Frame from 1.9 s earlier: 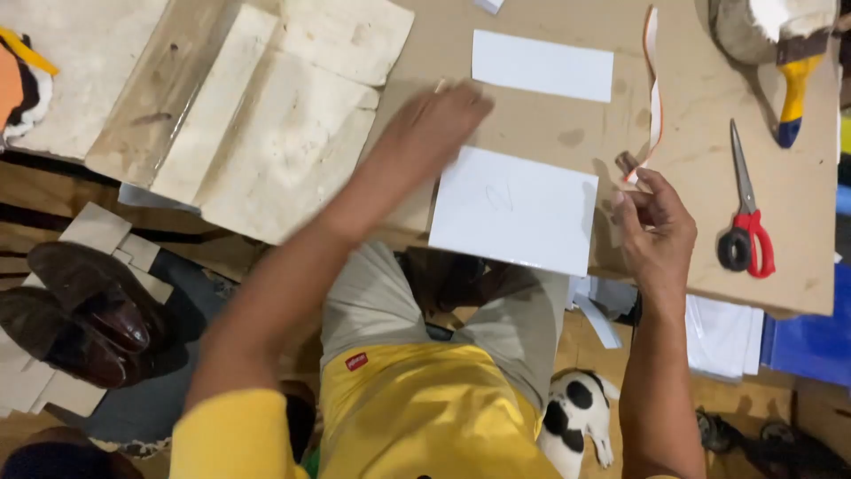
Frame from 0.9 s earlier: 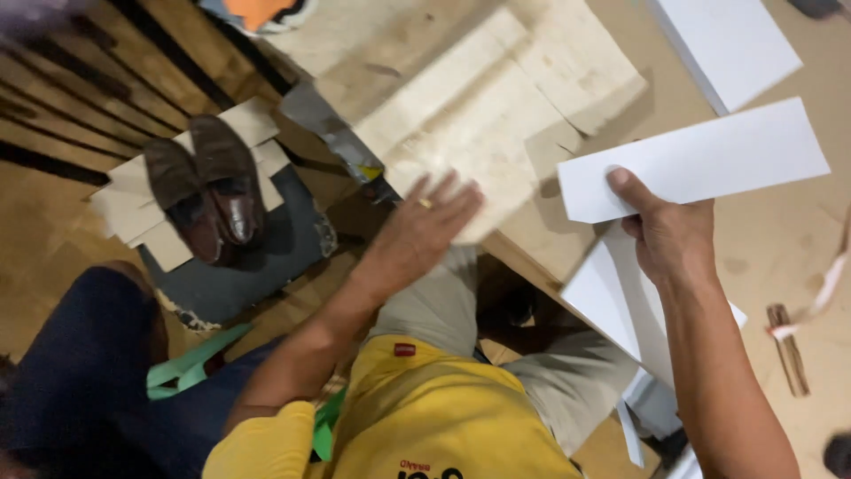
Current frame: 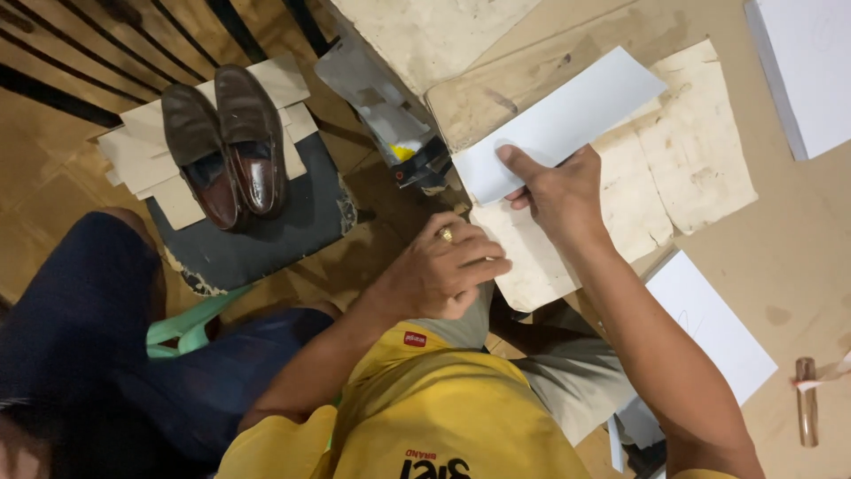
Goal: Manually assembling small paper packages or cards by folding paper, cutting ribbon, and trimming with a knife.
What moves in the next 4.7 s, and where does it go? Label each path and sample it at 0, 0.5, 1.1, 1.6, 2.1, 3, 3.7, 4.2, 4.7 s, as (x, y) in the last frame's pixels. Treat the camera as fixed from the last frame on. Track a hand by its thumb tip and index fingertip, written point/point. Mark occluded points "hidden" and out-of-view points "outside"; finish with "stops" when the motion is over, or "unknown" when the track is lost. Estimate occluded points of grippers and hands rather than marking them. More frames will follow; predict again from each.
white paper strip: (561, 124) (560, 125) (538, 129) (543, 131) (535, 133) stops
brush with yellow and blue handle: outside outside outside outside outside hidden hidden outside (608, 113)
left hand: (468, 271)/(508, 267) (530, 292)/(532, 270) (536, 258)/(519, 182) (563, 243)/(530, 166) (565, 239)/(543, 167) (561, 227)/(546, 166) (562, 220)/(539, 164) (554, 233)/(532, 182) (551, 246)/(520, 185)
right hand: (498, 152)/(522, 152) (513, 147)/(540, 141) (612, 95)/(633, 77) (614, 108)/(626, 87) outside unknown

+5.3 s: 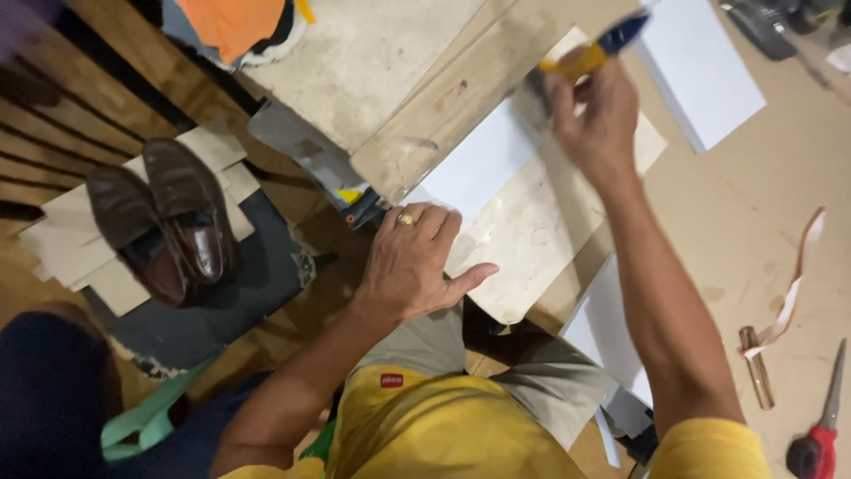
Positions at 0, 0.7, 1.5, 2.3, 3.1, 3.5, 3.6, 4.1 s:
brush with yellow and blue handle: (585, 59) (498, 165) (427, 260) (370, 259) (410, 276) (403, 260) (473, 181) (516, 116)
left hand: (495, 269)/(453, 230) (450, 162)/(461, 152) (490, 125)/(496, 120) (494, 134)/(483, 109) (488, 128)/(486, 113) (491, 119)/(493, 120) (489, 112)/(495, 128) (411, 256)/(416, 230)
right hand: (550, 90)/(550, 79) (483, 176)/(486, 164) (445, 281)/(423, 252) (387, 269)/(377, 249) (430, 278)/(418, 289) (420, 275)/(405, 258) (453, 209)/(448, 195) (490, 133)/(498, 122)

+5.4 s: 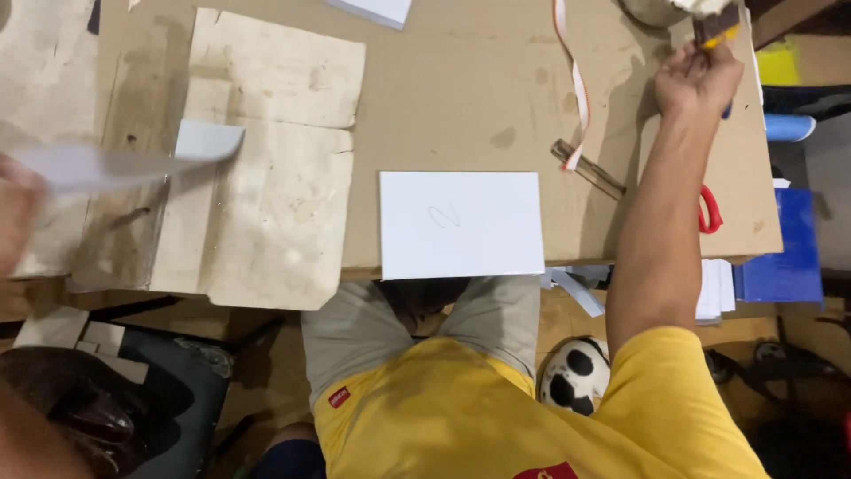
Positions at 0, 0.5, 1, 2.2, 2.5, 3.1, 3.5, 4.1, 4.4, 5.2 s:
white paper strip: (126, 162) (276, 162) (504, 162) (467, 285) (467, 284) (464, 289) (460, 283) (463, 283) (464, 302) (456, 285)
brush with yellow and blue handle: (718, 37) (706, 101) stops
right hand: (709, 45)/(709, 39) (548, 159)/(540, 117) (565, 236)/(577, 242) (538, 288)/(536, 288) (537, 285)/(535, 285) (532, 289)/(529, 288) (530, 283)/(529, 282) (532, 279)/(535, 279) (524, 293)/(541, 289) (521, 283)/(510, 267)

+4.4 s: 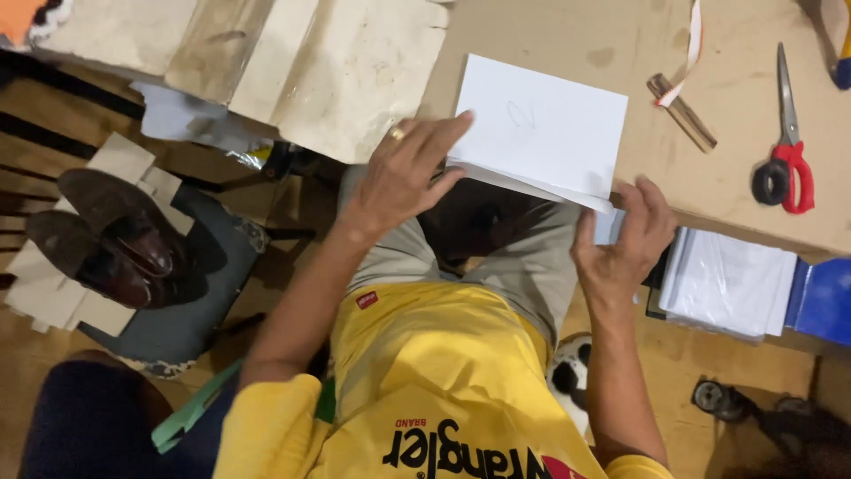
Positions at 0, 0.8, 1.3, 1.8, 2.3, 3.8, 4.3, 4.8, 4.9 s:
white paper strip: (529, 185) (523, 173) (529, 173) (534, 165) (524, 169) (516, 167) (492, 199) (486, 195) (527, 182)
white paper block marked 2: (539, 128) (539, 128) (539, 128) (539, 128) (539, 128) (539, 128) (522, 149) (527, 153) (550, 157)
left hand: (470, 168)/(465, 122) (470, 162)/(479, 109) (477, 193)/(484, 188) (481, 177)/(491, 168) (468, 153)/(476, 140) (457, 160)/(467, 123) (445, 190)/(462, 126) (542, 191)/(587, 183) (572, 166)/(624, 131)
right hand: (589, 199)/(613, 190) (586, 196)/(581, 172) (571, 229)/(568, 220) (582, 202)/(578, 191) (581, 189)/(571, 187) (568, 194)/(572, 179) (613, 199)/(619, 193) (618, 197)/(608, 195) (585, 210)/(576, 214)

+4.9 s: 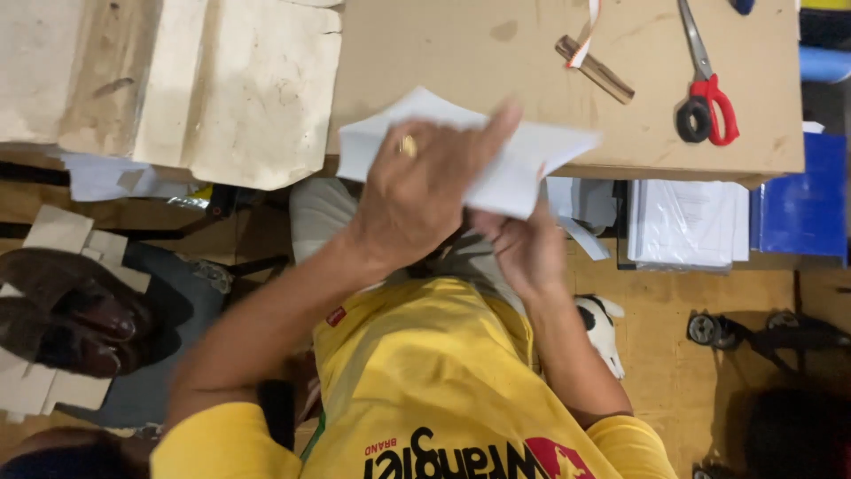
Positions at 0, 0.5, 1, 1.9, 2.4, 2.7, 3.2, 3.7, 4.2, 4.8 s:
white paper strip: (445, 180) (459, 179) (475, 128) (472, 108) (479, 114) (470, 112) stops
white paper block marked 2: (465, 149) (486, 100) (464, 75) (466, 66) stops
left hand: (470, 159)/(503, 118) (372, 134)/(297, 65) (396, 147)/(381, 78) (460, 162)/(457, 141) (480, 187)/(476, 115) (480, 183)/(487, 113) (466, 183)/(476, 116) (430, 181)/(431, 120) (436, 182)/(432, 115) (443, 170)/(441, 98)
right hand: (516, 192)/(508, 197) (575, 74)/(599, 26) (567, 133)/(577, 79) (546, 98)/(560, 87) (551, 102)/(563, 94) (556, 105)/(567, 92) (512, 137)/(516, 101) (500, 143)/(516, 105) (500, 144)/(518, 105) (503, 138)/(507, 97)

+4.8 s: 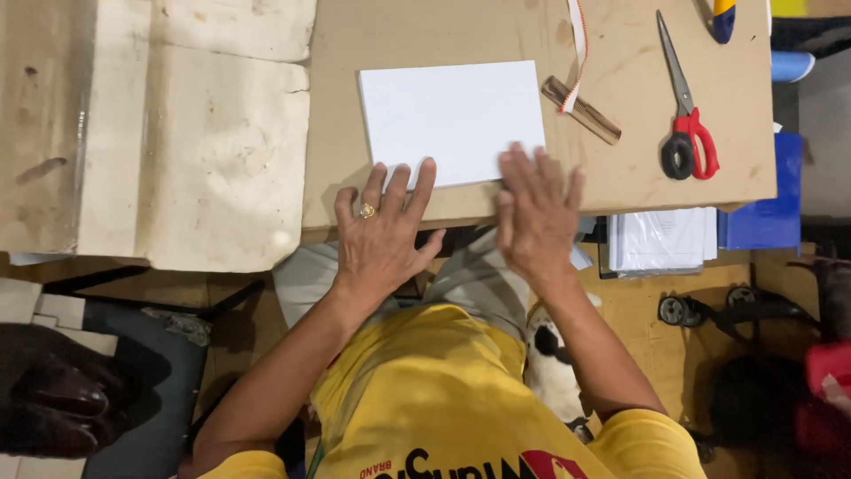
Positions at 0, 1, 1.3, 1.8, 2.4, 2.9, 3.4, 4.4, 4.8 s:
white paper strip: (459, 168) (459, 168) (459, 168) (459, 168) (459, 168) (425, 247) (482, 223) (492, 203) (498, 299)
white paper block marked 2: (452, 122) (452, 122) (452, 122) (452, 122) (452, 122) (474, 217) (474, 258) (474, 255) (481, 307)
left hand: (436, 228)/(433, 165) (388, 224)/(395, 170) (384, 222)/(393, 175) (393, 210)/(394, 173) (395, 201)/(384, 169) (484, 260)/(512, 250) (379, 261)/(375, 212) (391, 251)/(356, 195) (422, 323)/(423, 315)
right hand: (497, 195)/(500, 152) (488, 197)/(484, 184) (534, 181)/(530, 177) (425, 195)/(422, 192) (464, 92)/(459, 47) (533, 161)/(522, 137) (490, 297)/(520, 309) (480, 305)/(493, 282) (494, 297)/(482, 303)

